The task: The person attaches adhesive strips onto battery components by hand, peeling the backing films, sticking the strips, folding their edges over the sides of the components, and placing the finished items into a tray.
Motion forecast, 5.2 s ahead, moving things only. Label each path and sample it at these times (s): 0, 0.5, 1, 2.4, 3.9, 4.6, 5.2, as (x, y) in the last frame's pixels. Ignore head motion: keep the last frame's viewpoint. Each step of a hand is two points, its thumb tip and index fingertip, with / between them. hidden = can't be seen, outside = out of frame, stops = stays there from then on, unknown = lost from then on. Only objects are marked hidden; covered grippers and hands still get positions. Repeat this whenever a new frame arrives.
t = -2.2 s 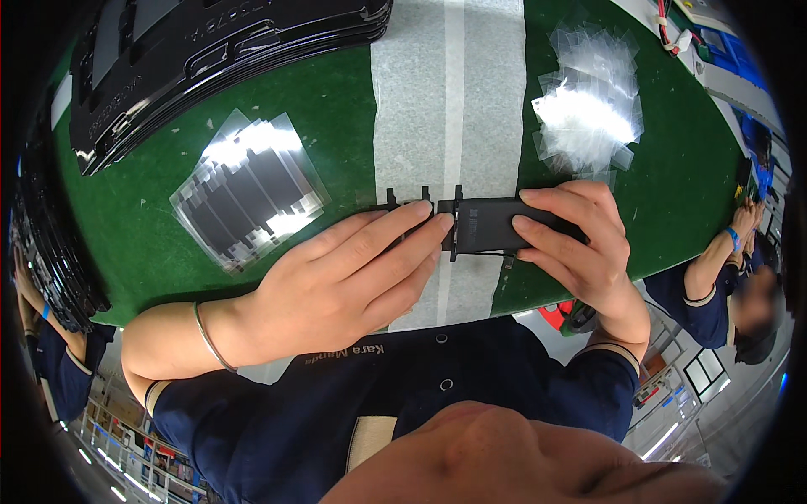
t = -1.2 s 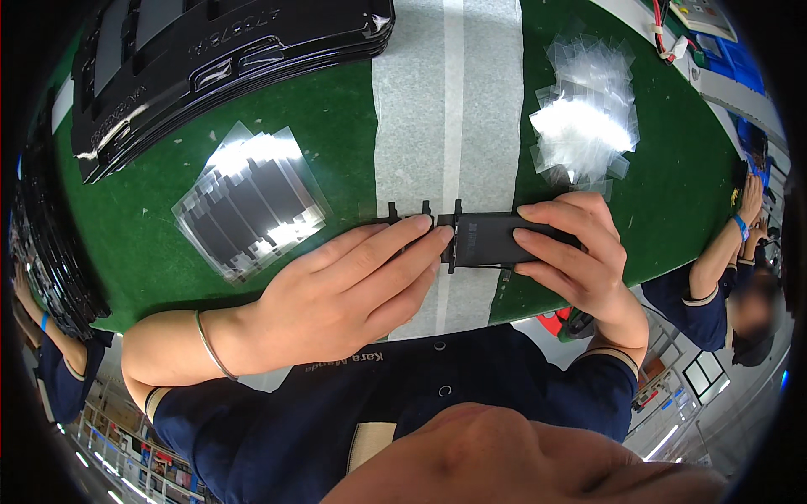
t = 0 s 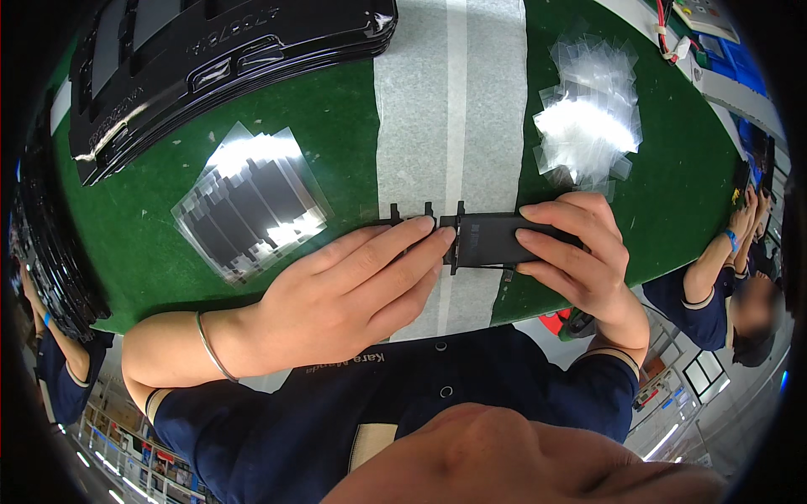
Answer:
black rectangular battery: hidden hidden (515, 221) (435, 322) (509, 330) (465, 335) (467, 330)
clear sheet with black adhesive strips: hidden (418, 220) (418, 213) (486, 164) (510, 267) stops

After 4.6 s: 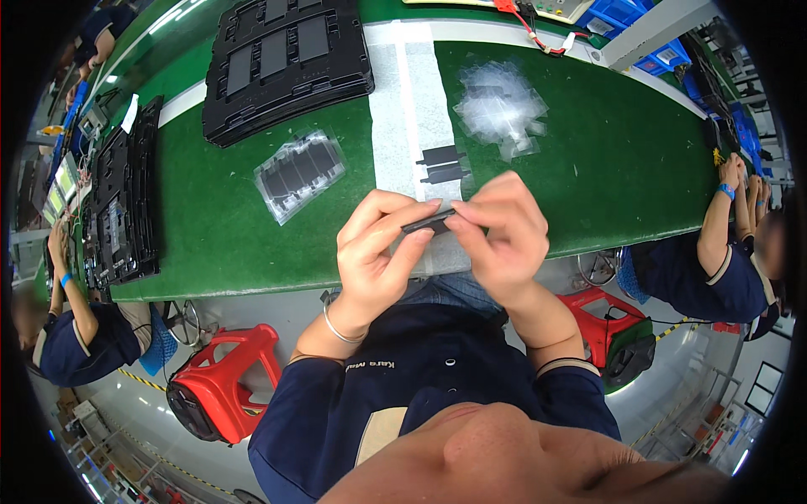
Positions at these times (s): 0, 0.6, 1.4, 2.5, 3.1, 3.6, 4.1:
black rectangular battery: (429, 223) (434, 229) (431, 229) (418, 221) (422, 226) (416, 220) (397, 209)
left hand: (431, 232)/(434, 205) (429, 231)/(429, 212) (427, 238)/(443, 241) (420, 226)/(436, 222) (424, 232)/(442, 241) (417, 224)/(438, 228) (394, 215)/(419, 217)
right hand: (444, 226)/(455, 205) (444, 223)/(451, 214) (432, 231)/(434, 195) (449, 185)/(443, 195) (409, 188)/(415, 204) (412, 177)/(413, 194) (392, 179)/(395, 187)

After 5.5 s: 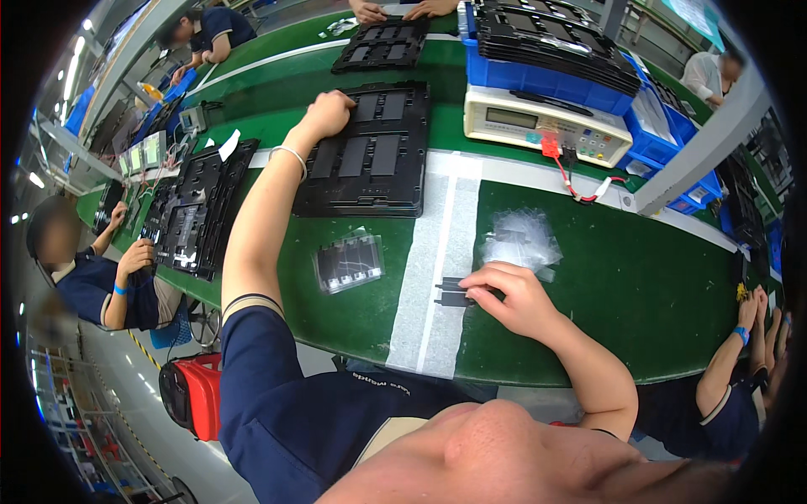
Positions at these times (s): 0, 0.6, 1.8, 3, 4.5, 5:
black rectangular battery: hidden hidden (369, 123) (384, 153) stops
clear sheet with black adhesive strips: (455, 292) (448, 295) (455, 290) (411, 293) (411, 299) (418, 302)
black plastic battery tray: (545, 28) (545, 28) (341, 122) (363, 148) stops
clear backing film piece: hidden hidden hidden hidden (427, 284) (453, 303)
left hand: (343, 105)/(350, 100) (483, 12)/(470, 19) (271, 132)/(274, 112) (406, 300)/(424, 277) (406, 284)/(415, 278) (410, 292)/(411, 286)
right hand: (474, 291)/(467, 286) (462, 297)/(458, 289) (474, 275)/(468, 271) (434, 303)/(420, 300) (432, 306)/(415, 295) (456, 312)/(454, 302)

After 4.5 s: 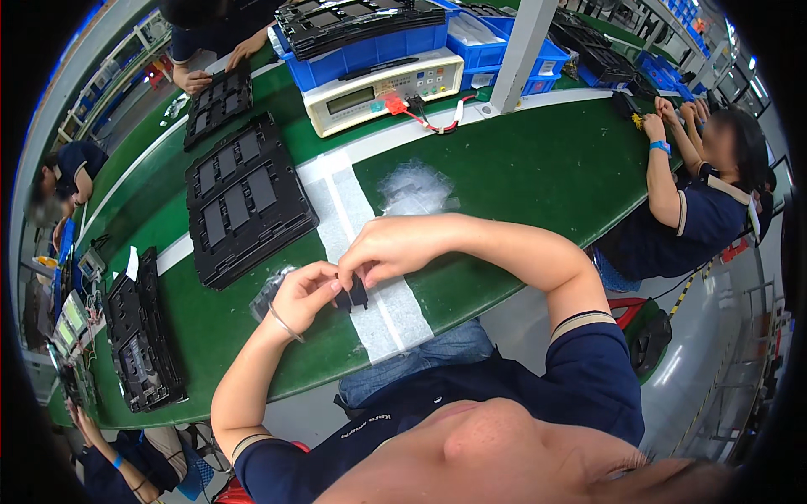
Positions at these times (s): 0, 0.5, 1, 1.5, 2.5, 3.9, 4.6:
black rectangular battery: (261, 189) (261, 189) (261, 189) (260, 191) (357, 229) (370, 274) (361, 271)
clear backing film piece: (357, 275) (389, 276) (404, 211) hidden hidden hidden hidden
left hand: (341, 286)/(345, 277) (350, 293)/(347, 287) (289, 224)/(274, 215) (263, 205)/(255, 182) (343, 257)/(335, 225) (372, 282)/(395, 294) (365, 277)/(384, 283)
right hand: (373, 289)/(353, 289) (396, 281)/(389, 274) (410, 207)/(408, 193) (396, 218)/(388, 206) (370, 207)/(373, 217) (383, 239)/(355, 236) (372, 255)/(364, 235)

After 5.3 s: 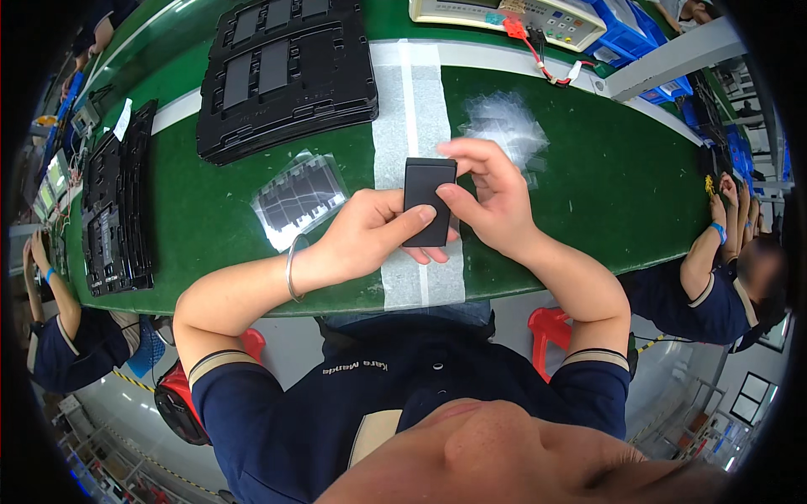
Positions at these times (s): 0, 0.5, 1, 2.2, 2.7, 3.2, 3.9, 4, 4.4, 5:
black rectangular battery: (429, 202) (425, 201) (463, 200) (466, 230) (466, 230) (466, 231) (425, 274) (418, 283) (418, 288) (438, 289)
clear sheet with black adhesive strips: hidden hidden (411, 213) (414, 224) (413, 223) (413, 220) (406, 215) (405, 236) (444, 201) (445, 208)
left hand: (430, 207)/(448, 224) (428, 216)/(446, 224) (397, 236)/(403, 209) (374, 281)/(398, 244) (375, 279)/(398, 243) (376, 277)/(399, 241) (404, 285)/(402, 247) (411, 283)/(413, 256) (421, 283)/(421, 273) (413, 285)/(418, 278)
right hand: (437, 194)/(439, 146) (448, 224)/(430, 171) (473, 238)/(452, 195) (483, 253)/(467, 219) unknown

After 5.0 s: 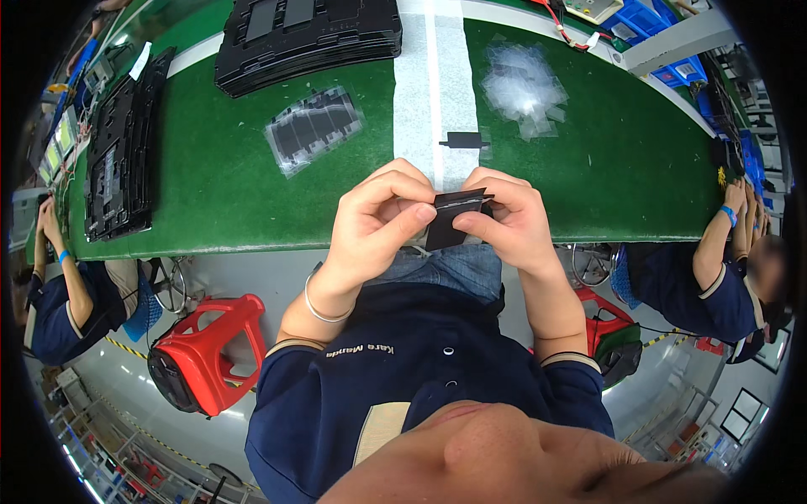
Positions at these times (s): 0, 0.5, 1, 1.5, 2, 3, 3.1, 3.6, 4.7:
black rectangular battery: (454, 220) (456, 222) (461, 215) (467, 205) (455, 203) (458, 195) (452, 195) (445, 203) (438, 193)
left hand: (428, 212)/(434, 204) (431, 210)/(434, 208) (435, 205)/(430, 196) (481, 239)/(441, 174) (444, 210)/(448, 190) (452, 206)/(460, 200) (456, 212)/(468, 216) (447, 213)/(452, 232) (437, 203)/(463, 209)
right hand: (451, 227)/(460, 212) (454, 225)/(464, 213) (448, 221)/(459, 206) (449, 205)/(461, 192) (456, 203)/(473, 186) (476, 181)/(482, 180) (483, 176)/(487, 175) (454, 198)/(455, 154) (489, 148)/(468, 162)

